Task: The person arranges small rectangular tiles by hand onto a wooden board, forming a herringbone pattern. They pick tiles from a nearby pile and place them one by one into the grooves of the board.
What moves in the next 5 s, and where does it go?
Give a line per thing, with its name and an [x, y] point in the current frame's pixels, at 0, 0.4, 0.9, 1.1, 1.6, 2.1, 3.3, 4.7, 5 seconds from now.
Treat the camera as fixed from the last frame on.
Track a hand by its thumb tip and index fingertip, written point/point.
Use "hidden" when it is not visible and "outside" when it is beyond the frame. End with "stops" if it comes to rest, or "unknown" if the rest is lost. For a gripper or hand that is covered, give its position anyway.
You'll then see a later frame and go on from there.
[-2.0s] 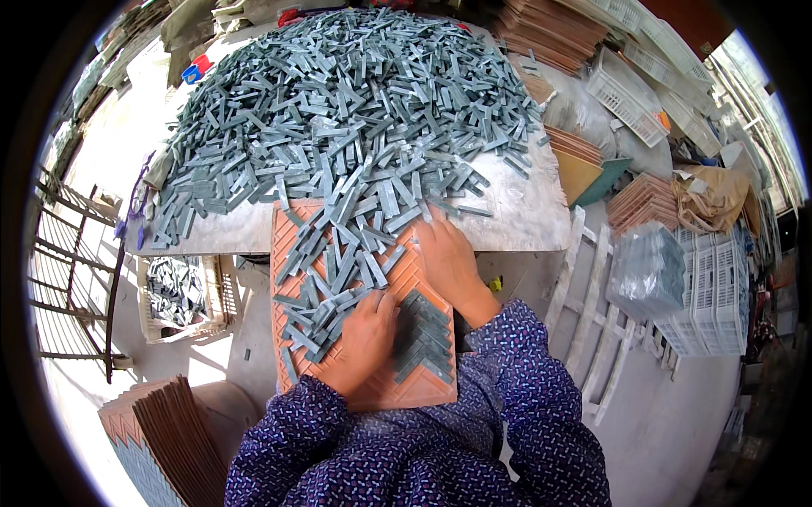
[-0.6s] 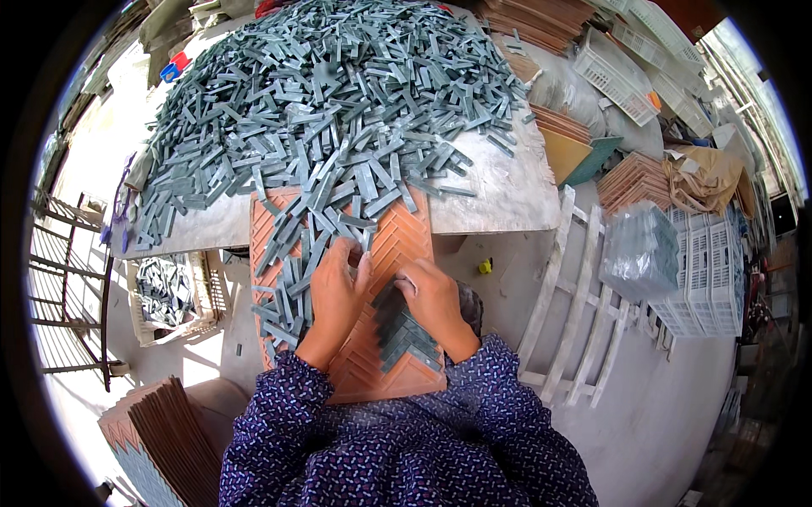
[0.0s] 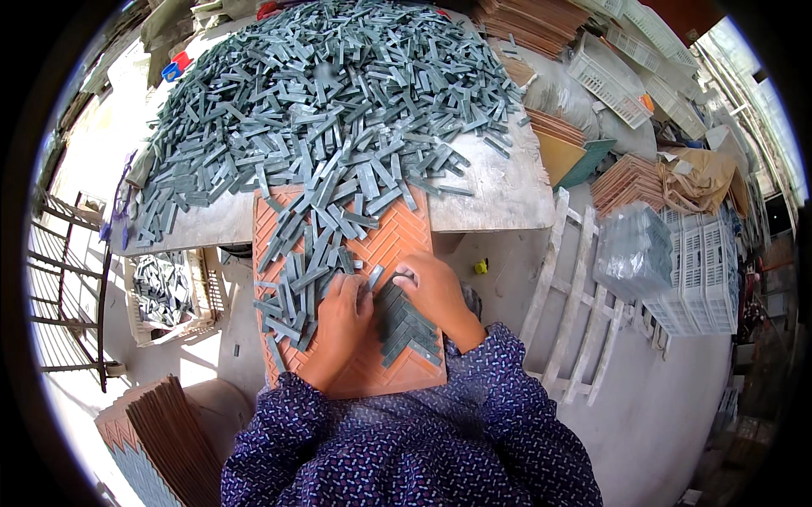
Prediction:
gray-green rectangular tile: [373, 279] [388, 272] [389, 271] [388, 272] [388, 272] hidden hidden hidden hidden
gray-green rectangular tile: [407, 196] [407, 196] [407, 196] [409, 194] [428, 269] [415, 263] stops
left hand: [368, 294]/[364, 280] [380, 287]/[378, 274] [371, 293]/[376, 272] [371, 295]/[376, 269] [376, 292]/[381, 275] [379, 285]/[386, 266] [379, 335]/[382, 303] [361, 323]/[365, 306] [331, 322]/[334, 305]
right hand: [402, 278]/[408, 272] [432, 292]/[435, 287] [420, 239]/[424, 230] [404, 203]/[411, 189] [428, 273]/[427, 260] [418, 266]/[418, 255] [413, 314]/[438, 287] [415, 339]/[422, 305] [417, 352]/[424, 311]

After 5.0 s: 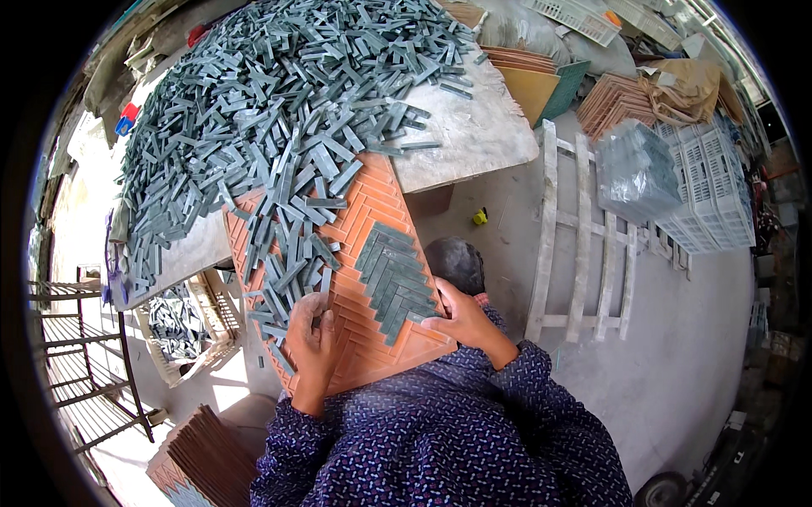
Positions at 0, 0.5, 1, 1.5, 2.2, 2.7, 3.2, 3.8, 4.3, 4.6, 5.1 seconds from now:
gray-green rectangular tile: hidden hidden [395, 171] [399, 222] [388, 222] [388, 221] [387, 220] [387, 223] [387, 223] [387, 223] hidden
gray-green rectangular tile: hidden hidden [356, 210] [370, 222] [364, 232] [368, 234] [370, 231] [370, 237] hidden hidden hidden
gray-green rectangular tile: hidden hidden hidden hidden hidden hidden hidden [326, 191] [351, 231] [344, 253] [351, 249]
gray-green rectangular tile: hidden hidden hidden hidden hidden hidden hidden hidden [352, 167] [370, 183] [386, 207]
left hand: [325, 314]/[323, 297] [365, 311]/[363, 288] [379, 242]/[371, 210] [366, 235]/[358, 226] [355, 252]/[357, 243] [359, 258]/[357, 228] [362, 252]/[360, 221] [338, 220]/[338, 202] [345, 244]/[337, 235] [340, 264]/[334, 255] [348, 260]/[354, 248]
right hand: [422, 323]/[421, 278] [428, 311]/[423, 291] [396, 179]/[397, 158] [407, 228]/[406, 211] [396, 229]/[393, 217] [403, 229]/[395, 220] [406, 226]/[395, 215] [373, 180]/[362, 169] [363, 187]/[357, 178] [378, 189]/[376, 177] [397, 216]/[392, 204]

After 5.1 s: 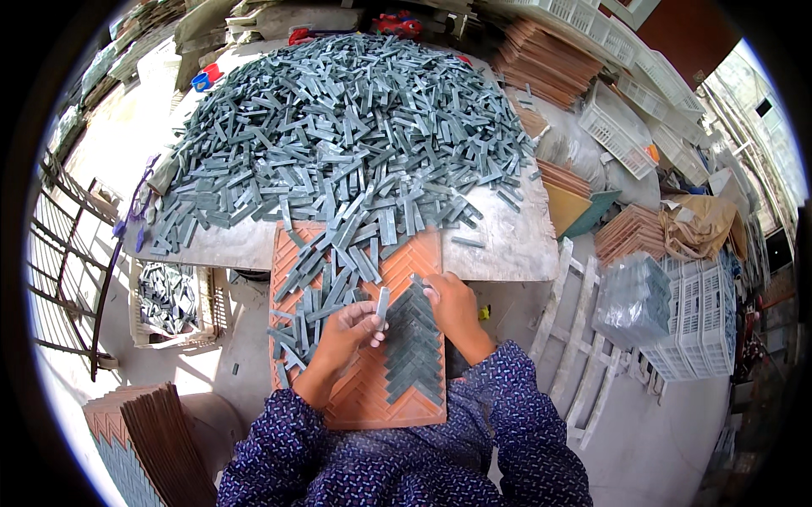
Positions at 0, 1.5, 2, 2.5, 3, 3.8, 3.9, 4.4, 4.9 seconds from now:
gray-green rectangular tile: [382, 308] [391, 295] [392, 295] [394, 293] hidden hidden hidden hidden hidden
gray-green rectangular tile: hidden hidden hidden hidden hidden hidden hidden [413, 243] [431, 276]
left hand: [376, 316]/[383, 308] [381, 303]/[383, 297] [373, 321]/[382, 296] [379, 317]/[387, 291] [385, 312]/[391, 289] [387, 306]/[393, 293] [385, 310]/[391, 293] [405, 333]/[403, 300] [407, 330]/[405, 299]
right hand: [426, 293]/[426, 281] [440, 290]/[439, 287] [448, 300]/[447, 297] [431, 298]/[429, 284] [421, 287]/[422, 277] [413, 280]/[415, 276] [416, 278]/[418, 274] [401, 248]/[410, 242] [441, 283]/[442, 278]

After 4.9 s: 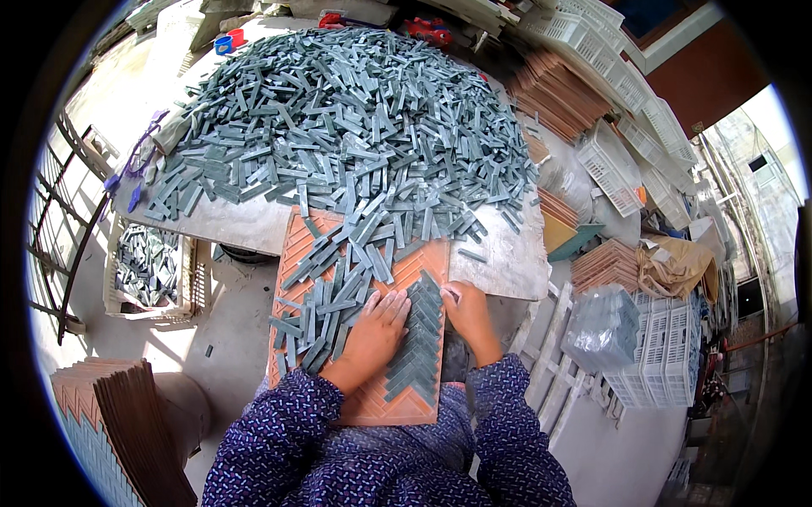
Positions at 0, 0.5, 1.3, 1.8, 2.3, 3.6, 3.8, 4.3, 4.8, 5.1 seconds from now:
gray-green rectangular tile: hidden hidden [437, 223] [434, 264] [434, 267] hidden hidden hidden hidden hidden
left hand: [404, 332]/[406, 301] [402, 330]/[405, 301] [402, 330]/[407, 301] [404, 329]/[407, 301] [403, 329]/[407, 302] [368, 321]/[374, 310] [379, 321]/[387, 310] [381, 326]/[389, 313] stops
right hand: [442, 290]/[443, 286] [433, 280]/[434, 271] [426, 229]/[436, 229] [437, 270]/[438, 261] [434, 260]/[435, 258] [409, 280]/[404, 275] [407, 277]/[403, 272] [397, 273]/[395, 258] [425, 256]/[423, 250] [420, 259]/[421, 252]

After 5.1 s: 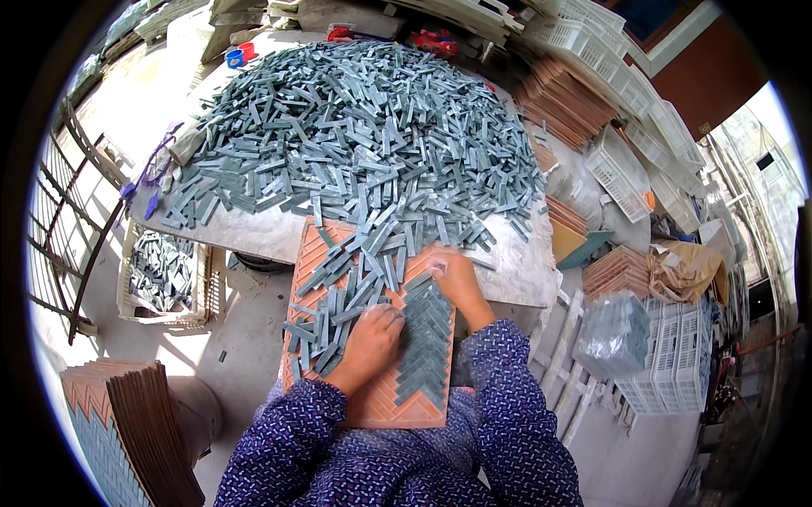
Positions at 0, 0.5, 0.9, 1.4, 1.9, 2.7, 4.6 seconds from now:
gray-green rectangular tile: hidden hidden hidden [419, 264] [441, 248] [430, 264] [418, 266]
left hand: [395, 333]/[401, 319] [394, 332]/[400, 317] [396, 333]/[401, 319] [397, 332]/[403, 319] [397, 334]/[402, 319] [396, 333]/[401, 319] [348, 361]/[339, 312]
right hand: [430, 268]/[430, 261] [436, 256]/[437, 253] [422, 277]/[420, 268] [411, 270]/[416, 265] [440, 249]/[440, 242] [417, 270]/[428, 256] [407, 342]/[411, 321]

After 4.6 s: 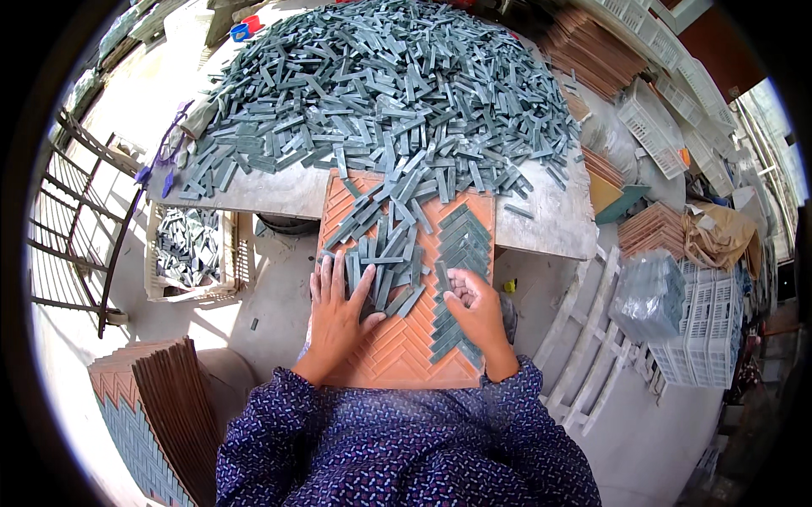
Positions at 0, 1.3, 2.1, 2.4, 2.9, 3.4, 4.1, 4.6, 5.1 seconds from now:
gray-green rectangular tile: [441, 275] [410, 343] [411, 339] [415, 347] [417, 354] stops
gray-green rectangular tile: [398, 302] [398, 302] [410, 294] [406, 297] [381, 344] [389, 345] stops
gray-green rectangular tile: [411, 300] [411, 300] [411, 300] [411, 300] [411, 295] [415, 320] [407, 336] stops
left hand: [382, 318]/[371, 266] [376, 354]/[379, 345] [400, 313]/[400, 293] [394, 313]/[395, 294] [369, 359]/[368, 344] [379, 364]/[381, 344] [386, 358]/[389, 340] [384, 359]/[390, 339] [372, 333]/[375, 323]
right hand: [443, 295]/[447, 274] [412, 358]/[415, 337] [414, 349]/[410, 332] [418, 353]/[412, 340] [410, 312]/[405, 296] [408, 325]/[408, 311] [405, 337]/[407, 324] [413, 330]/[409, 320] [413, 343]/[417, 326]

